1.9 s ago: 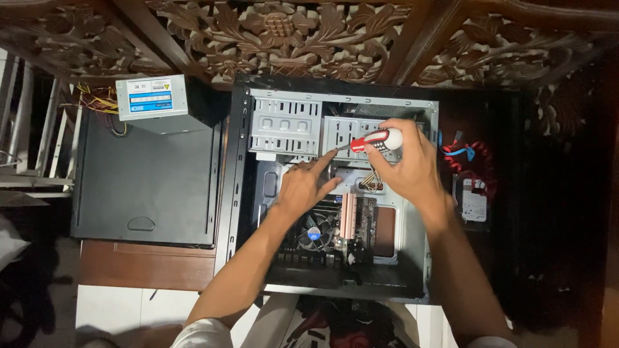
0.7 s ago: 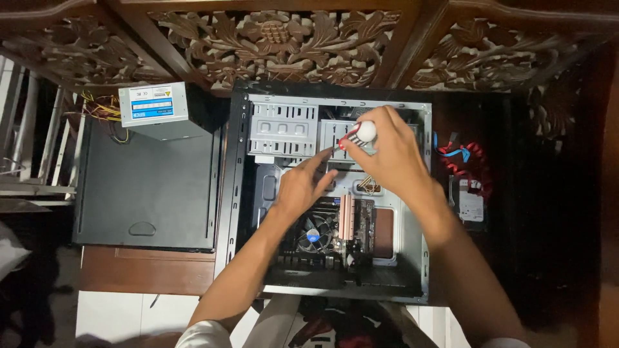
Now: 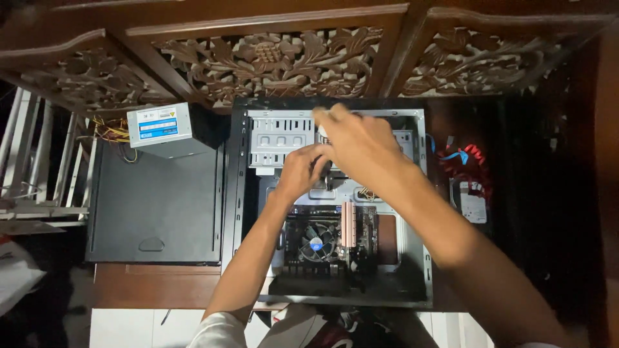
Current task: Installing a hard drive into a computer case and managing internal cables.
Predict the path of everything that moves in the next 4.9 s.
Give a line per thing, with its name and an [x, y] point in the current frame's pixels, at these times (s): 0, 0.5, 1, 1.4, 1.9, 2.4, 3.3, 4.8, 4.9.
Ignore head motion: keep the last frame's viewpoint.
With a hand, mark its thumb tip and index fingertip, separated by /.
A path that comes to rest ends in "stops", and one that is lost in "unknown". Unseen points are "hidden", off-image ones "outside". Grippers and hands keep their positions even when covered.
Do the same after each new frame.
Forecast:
left hand: [331, 154]/[328, 161] [338, 158]/[327, 159] [338, 161]/[328, 156] [338, 159]/[331, 159] [338, 159]/[329, 159] [337, 156]/[330, 156] [325, 192]/[330, 154] [332, 195]/[330, 158] [332, 196]/[329, 158]
right hand: [322, 149]/[318, 119] [325, 141]/[331, 109] [335, 138]/[354, 127] [345, 138]/[344, 131] [337, 135]/[339, 123] [329, 143]/[321, 124] [340, 138]/[338, 131] [329, 135]/[329, 123] [335, 133]/[336, 121]

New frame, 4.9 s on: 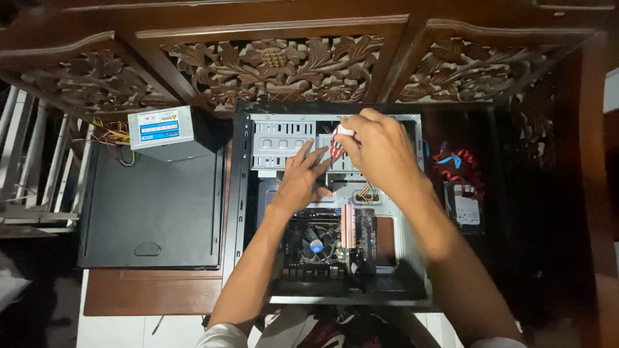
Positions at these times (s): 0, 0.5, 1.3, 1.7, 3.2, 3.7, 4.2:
red and white screwdriver: [338, 143] [339, 143] [346, 136] [392, 131] [352, 154] [348, 155] [346, 156]
right hand: [341, 135]/[342, 123] [341, 136]/[342, 123] [340, 143]/[351, 115] [396, 131]/[425, 118] [376, 173]/[377, 162] unknown

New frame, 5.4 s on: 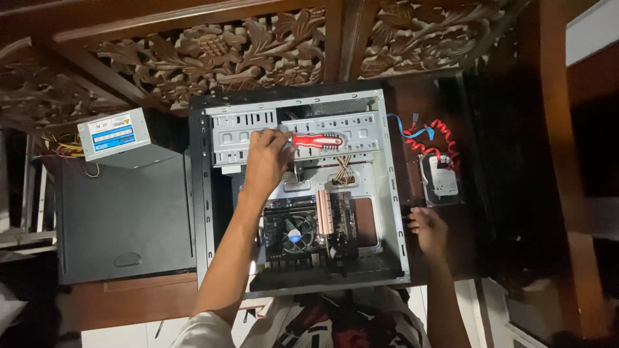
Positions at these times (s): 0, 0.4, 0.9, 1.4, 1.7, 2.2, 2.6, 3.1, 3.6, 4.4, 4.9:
red and white screwdriver: [313, 141] [312, 141] [380, 216] [445, 220] [430, 236] stops
blue SATA cable: [415, 134] [415, 134] [415, 134] [415, 134] [415, 134] [415, 134] [415, 134] [403, 126] [405, 125] [409, 137] [413, 126]
red coiled SATA cable: [423, 149] [423, 149] [423, 149] [423, 149] [423, 149] [423, 149] [423, 149] [423, 149] [423, 149] [423, 149] [411, 136]
left hand: [291, 148]/[293, 137] [295, 147]/[293, 140] [361, 206]/[362, 197] [330, 170]/[333, 160] [320, 162]/[324, 158] stops
right hand: [416, 210]/[414, 210] [418, 211]/[415, 211] [371, 233]/[378, 205] [429, 232]/[443, 219] [424, 242]/[434, 233] [430, 208]/[438, 202] [421, 143]/[421, 137] [410, 125]/[421, 125] [411, 142]/[412, 136] [406, 140]/[415, 129] [417, 128]/[416, 124]

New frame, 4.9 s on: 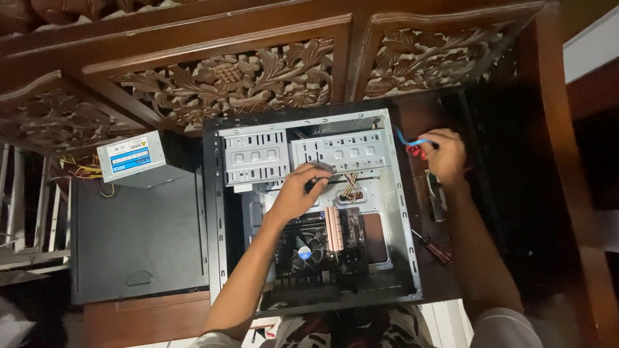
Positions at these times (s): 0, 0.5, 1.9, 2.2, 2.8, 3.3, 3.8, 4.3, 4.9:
blue SATA cable: [418, 142] [430, 116] outside outside [546, 158] [339, 164] [337, 152] [337, 181] [333, 176]
red coiled SATA cable: [417, 152] [431, 141] [443, 194] [443, 148] [445, 149] [426, 161] stops
left hand: [325, 179]/[332, 174] [325, 178]/[332, 174] [422, 204]/[425, 194] [433, 161]/[433, 145] [447, 139]/[442, 125] [287, 152]/[255, 120] [291, 167]/[295, 165] [284, 162]/[291, 171] [280, 167]/[297, 164]
right hand: [421, 142]/[420, 138] [447, 126]/[445, 122] [588, 121]/[613, 127] [600, 149]/[602, 157] [488, 183]/[483, 179] [333, 167]/[319, 169] [352, 159]/[341, 145] [314, 183]/[309, 170] [315, 167]/[317, 165]

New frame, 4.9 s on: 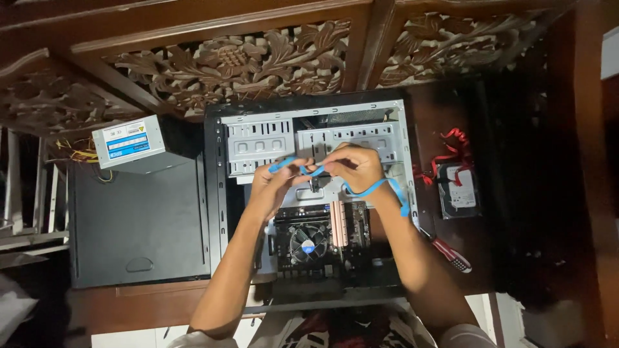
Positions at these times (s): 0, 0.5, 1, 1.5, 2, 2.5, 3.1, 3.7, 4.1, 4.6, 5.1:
blue SATA cable: [346, 186] [347, 187] [351, 178] [347, 148] [345, 140] [347, 143] [342, 127] [316, 168] [306, 168] [320, 193] [328, 206]
left hand: [286, 164]/[303, 161] [303, 178]/[310, 164] [310, 178]/[309, 162] [305, 162]/[306, 151] [313, 172]/[315, 160] [313, 169]/[318, 155] [315, 174]/[320, 170] [303, 168]/[302, 156] [301, 169]/[303, 159] [301, 170]/[300, 159] [307, 174]/[306, 161]
right hand: [322, 164]/[324, 163] [325, 164]/[327, 166] [315, 155]/[318, 168] [314, 158]/[311, 158] [311, 164]/[318, 171] [310, 169]/[318, 167] [312, 167]/[307, 159] [306, 171]/[303, 156] [309, 166]/[313, 162] [306, 173]/[310, 163] [312, 176]/[317, 167]

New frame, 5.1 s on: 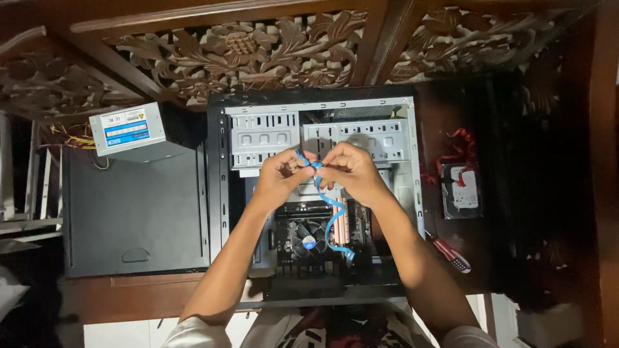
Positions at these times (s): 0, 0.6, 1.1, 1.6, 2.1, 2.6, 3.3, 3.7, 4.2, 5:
blue SATA cable: [333, 203] [333, 195] [341, 143] [339, 142] [349, 162] [336, 159] [327, 152] [327, 142] [343, 167] [327, 139]
left hand: [312, 170]/[312, 156] [311, 168]/[312, 157] [312, 166]/[315, 153] [316, 168]/[315, 157] [316, 175]/[315, 156] [305, 159]/[309, 154] [317, 170]/[319, 159] [314, 168]/[309, 160] [317, 174]/[314, 162] [312, 167]/[317, 159]
right hand: [318, 172]/[324, 163] [319, 167]/[320, 157] [315, 169]/[322, 169] [316, 168]/[319, 163] [326, 157]/[326, 153] [316, 174]/[316, 156] [319, 161]/[323, 171] [321, 159]/[319, 161] [324, 158]/[323, 153] [318, 165]/[321, 164]

